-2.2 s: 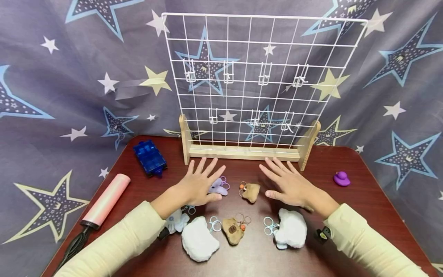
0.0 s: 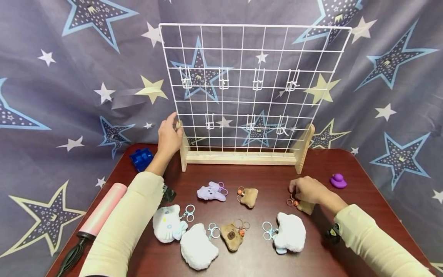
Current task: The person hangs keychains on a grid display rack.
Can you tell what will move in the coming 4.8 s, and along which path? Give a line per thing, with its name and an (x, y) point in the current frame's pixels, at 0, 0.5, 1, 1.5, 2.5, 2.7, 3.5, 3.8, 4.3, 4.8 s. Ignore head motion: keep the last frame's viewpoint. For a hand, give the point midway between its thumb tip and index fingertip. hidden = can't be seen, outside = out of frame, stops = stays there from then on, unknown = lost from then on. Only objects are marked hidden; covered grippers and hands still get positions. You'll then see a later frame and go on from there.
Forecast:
brown plush keychain: (305, 207) (305, 207) (305, 207) (307, 207) (294, 196) (288, 189) (295, 163) (297, 150) (295, 137) (291, 118)
right hand: (289, 194) (288, 194) (289, 195) (289, 192) (288, 178) (290, 175) (296, 147) (298, 133) (297, 116) (296, 94)

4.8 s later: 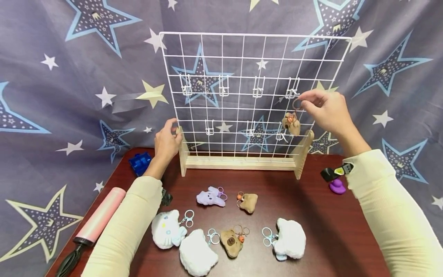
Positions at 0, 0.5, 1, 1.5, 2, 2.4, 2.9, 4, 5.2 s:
right hand: (296, 101) (296, 94) (300, 100) (301, 117) (293, 141) (286, 157) (276, 177) (260, 218) (265, 225)

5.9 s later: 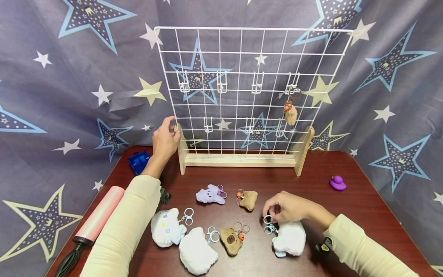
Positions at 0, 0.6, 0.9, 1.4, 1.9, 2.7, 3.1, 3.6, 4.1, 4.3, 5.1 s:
white cat plush keychain: (289, 239) (282, 231) (277, 225) (265, 206) (265, 199) (266, 177) (263, 171) (262, 157) (260, 138) (258, 131) (256, 118)
right hand: (265, 218) (266, 209) (267, 203) (266, 192) (265, 182) (265, 160) (263, 152) (263, 137) (261, 113) (260, 106) (257, 90)

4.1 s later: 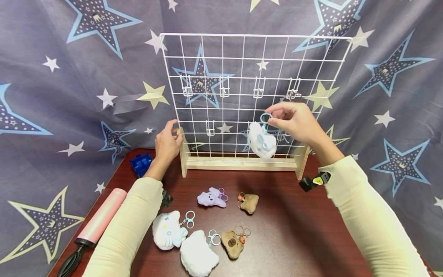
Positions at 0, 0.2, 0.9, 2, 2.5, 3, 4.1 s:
white cat plush keychain: (262, 141) (260, 134) (258, 121) (255, 116) stops
right hand: (262, 117) (261, 110) (259, 95) (263, 97) (264, 112) (257, 127) (241, 166)

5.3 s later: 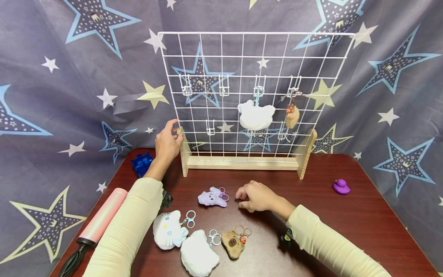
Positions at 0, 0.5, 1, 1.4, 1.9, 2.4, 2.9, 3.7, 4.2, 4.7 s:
right hand: (235, 202) (239, 202) (241, 204) (242, 203) (243, 203) (245, 200) (244, 199) (244, 197) stops

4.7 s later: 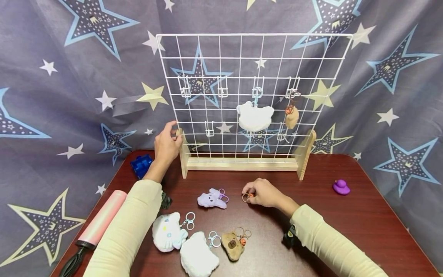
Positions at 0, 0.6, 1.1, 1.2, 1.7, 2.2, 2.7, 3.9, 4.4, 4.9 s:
brown plush keychain: hidden hidden (255, 198) (255, 197) (248, 191) (246, 182) (240, 170) (223, 123) (221, 120) (220, 116)
right hand: (241, 197) (245, 193) (244, 188) (244, 186) (246, 176) (244, 164) (237, 149) (225, 99) (221, 94) (225, 96)

